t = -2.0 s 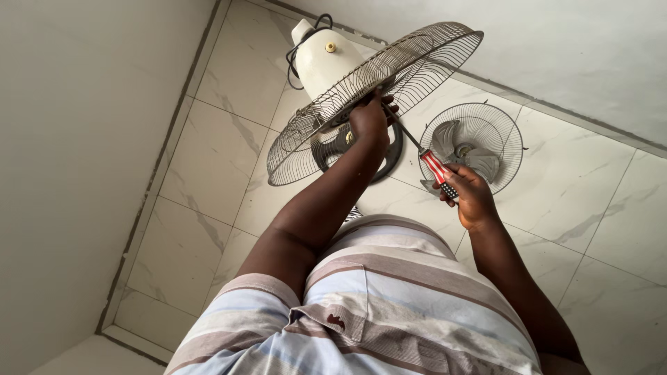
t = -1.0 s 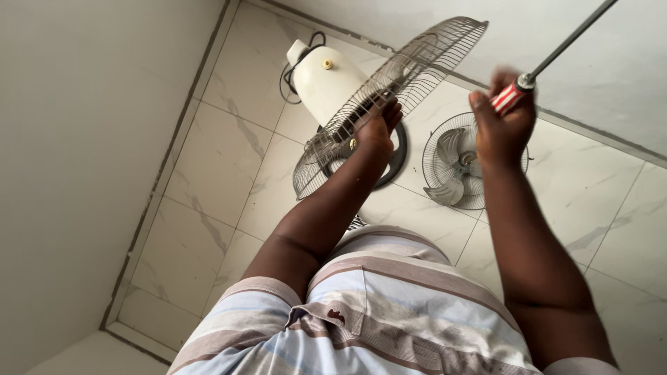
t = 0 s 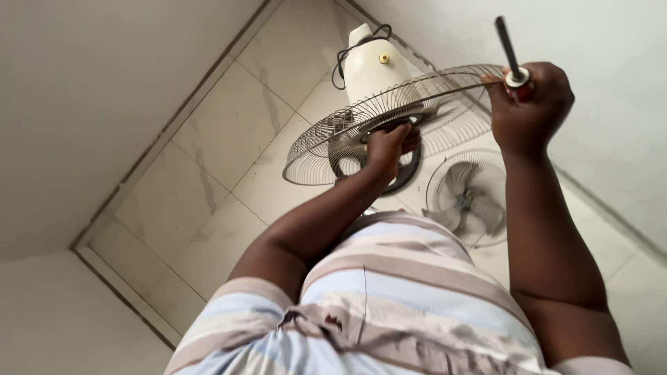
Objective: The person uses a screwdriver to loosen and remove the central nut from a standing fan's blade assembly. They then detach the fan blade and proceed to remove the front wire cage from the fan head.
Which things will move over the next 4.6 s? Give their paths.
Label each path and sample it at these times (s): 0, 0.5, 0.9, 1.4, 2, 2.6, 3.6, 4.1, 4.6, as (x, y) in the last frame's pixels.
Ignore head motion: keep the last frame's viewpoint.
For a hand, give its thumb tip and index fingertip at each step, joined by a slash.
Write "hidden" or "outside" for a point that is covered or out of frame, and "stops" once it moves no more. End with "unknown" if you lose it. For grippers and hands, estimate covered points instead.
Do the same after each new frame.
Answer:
screwdriver with red and white flag-pattern handle: (516, 75) (507, 59) (554, 54) (554, 69) (552, 75) (521, 100) (527, 121) (530, 115) (524, 150)
left hand: (406, 125)/(412, 127) (383, 139)/(387, 138) (378, 139)/(379, 137) (371, 136)/(375, 136) (372, 134)/(376, 133) (367, 132)/(372, 133) (369, 126)/(370, 125) (369, 122)/(369, 123) (374, 128)/(374, 124)
right hand: (483, 76)/(511, 83) (488, 68)/(510, 69) (518, 78)/(544, 77) (514, 88)/(541, 86) (513, 92)/(539, 94) (491, 105)/(514, 107) (492, 109)/(514, 111) (495, 108)/(520, 106) (480, 122)/(507, 129)

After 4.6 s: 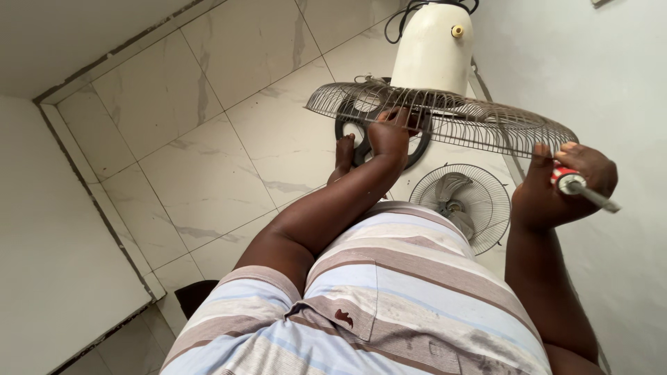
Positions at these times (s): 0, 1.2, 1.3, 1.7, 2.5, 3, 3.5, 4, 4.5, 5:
screwdriver with red and white flag-pattern handle: (572, 184) (594, 123) (586, 118) (614, 112) (605, 120) (593, 115) (597, 116) (594, 117) (593, 118) (589, 120)
rear wire fan guard: (440, 115) (433, 107) (429, 107) (439, 108) (441, 106) stops
left hand: (406, 112)/(405, 107) (405, 107)/(402, 106) (405, 108)/(404, 109) (413, 117)/(409, 116) (415, 118)/(414, 114) (408, 107)/(409, 103) (409, 107)/(410, 103) (405, 101)/(407, 96) (404, 98)/(407, 95) (407, 94)/(400, 100)
right hand: (536, 142)/(561, 157) (546, 115)/(574, 124) (544, 117)/(572, 123) (564, 114)/(600, 121) (570, 112)/(601, 122) (567, 105)/(595, 118) (566, 106)/(596, 119) (561, 109)/(596, 119) (563, 108)/(592, 122) (562, 110)/(590, 126)

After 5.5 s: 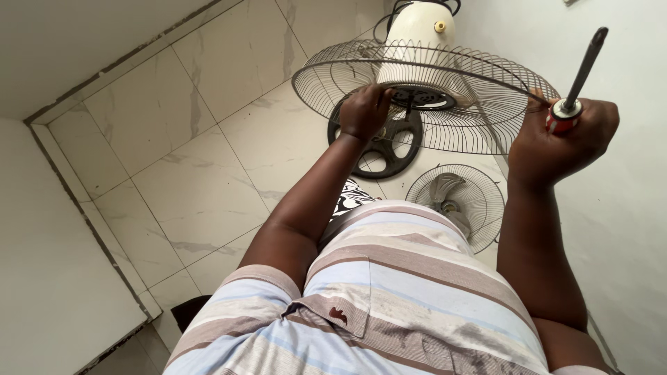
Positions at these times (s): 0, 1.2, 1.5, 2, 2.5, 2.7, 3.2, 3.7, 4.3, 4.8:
screwdriver with red and white flag-pattern handle: (566, 110) (583, 162) (592, 174) (597, 171) (592, 169) (581, 160) (597, 175) (584, 175) (610, 154) (615, 138)
rear wire fan guard: (422, 96) (421, 101) (425, 107) (430, 108) (429, 108) (423, 106) (428, 111) (422, 107) (434, 107) (434, 103)
left hand: (391, 89)/(383, 94) (399, 95)/(402, 107) (402, 100)/(410, 108) (401, 101)/(412, 109) (404, 101)/(413, 108) (404, 102)/(415, 110) (408, 106)/(416, 114) (403, 103)/(410, 111) (406, 101)/(412, 110) (401, 99)/(403, 107)
right hand: (538, 100)/(565, 113) (535, 140)/(561, 152) (543, 153)/(564, 165) (547, 149)/(569, 162) (550, 155)/(571, 165) (545, 150)/(563, 160) (551, 160)/(572, 162) (541, 160)/(561, 164) (564, 137)/(584, 142) (565, 119)/(587, 127)

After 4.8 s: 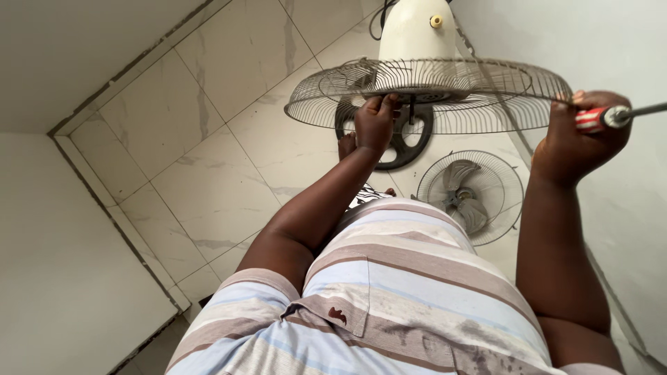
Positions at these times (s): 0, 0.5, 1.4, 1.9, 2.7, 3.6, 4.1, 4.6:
screwdriver with red and white flag-pattern handle: (614, 117) (599, 123) (499, 194) (433, 155) (429, 149) (430, 147) (426, 145) (415, 152)
rear wire fan guard: (427, 96) (425, 96) (415, 91) (417, 88) (422, 86) stops
left hand: (394, 95)/(398, 102) (390, 93)/(397, 98) (385, 86)/(398, 99) (384, 86)/(386, 87) (384, 83)/(389, 84) (384, 81)/(389, 81) stops
right hand: (562, 101)/(584, 108) (550, 104)/(575, 102) (480, 187)/(505, 179) (430, 177)/(446, 156) (427, 170)/(444, 149) (429, 170)/(446, 149) (425, 169)/(440, 153) (426, 158)/(410, 157)

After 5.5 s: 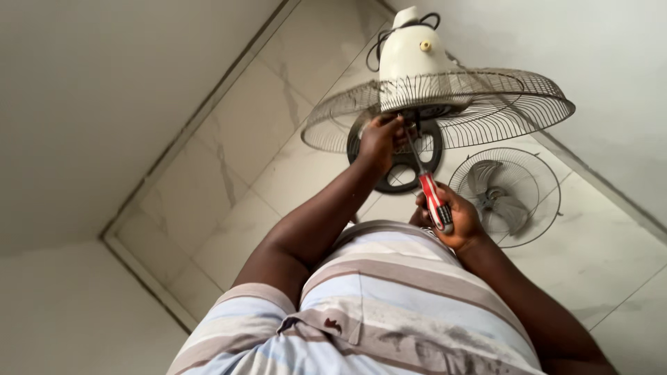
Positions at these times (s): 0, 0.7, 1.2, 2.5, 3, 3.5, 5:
screwdriver with red and white flag-pattern handle: (427, 184) (412, 200) (416, 199) (418, 191) (416, 191) (412, 195) (408, 192)
rear wire fan guard: (436, 107) (451, 116) (454, 113) (451, 114) stops
left hand: (401, 117)/(401, 116) (413, 131)/(414, 128) (409, 129)/(418, 125) (414, 132)/(406, 120) (414, 132)/(407, 121) (411, 129)/(413, 121) (411, 124)/(409, 119)
right hand: (442, 187)/(425, 181) (417, 213)/(420, 206) (431, 213)/(415, 207) (421, 207)/(422, 199) (411, 210)/(417, 200) (421, 203)/(409, 199) (413, 198)/(407, 190)

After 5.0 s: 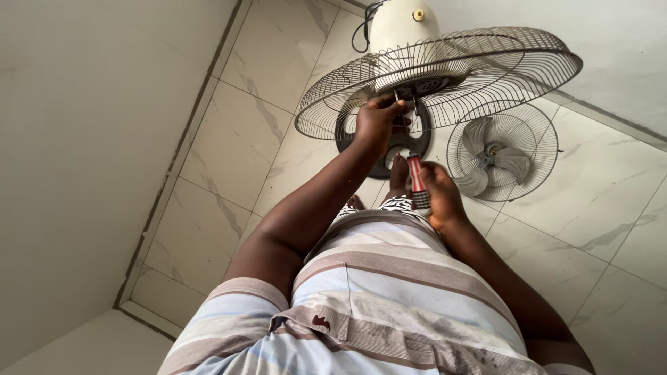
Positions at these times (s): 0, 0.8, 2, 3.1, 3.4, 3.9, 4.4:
screwdriver with red and white flag-pattern handle: (415, 169) (409, 167) (406, 161) (412, 163) (416, 159) (398, 161) (395, 158)
rear wire fan guard: (436, 81) (429, 85) (430, 84) (431, 87) (427, 85) (423, 86) (422, 85)
left hand: (401, 101)/(398, 97) (388, 95)/(393, 92) (405, 99)/(403, 98) (402, 98)/(404, 99) (403, 94)/(407, 100) (398, 96)/(407, 101) (398, 99)/(399, 107)
right hand: (421, 174)/(413, 167) (417, 172)/(413, 164) (413, 173)/(399, 167) (428, 176)/(406, 171) (414, 179)/(414, 164) (406, 177)/(394, 167) (393, 174)/(392, 162)

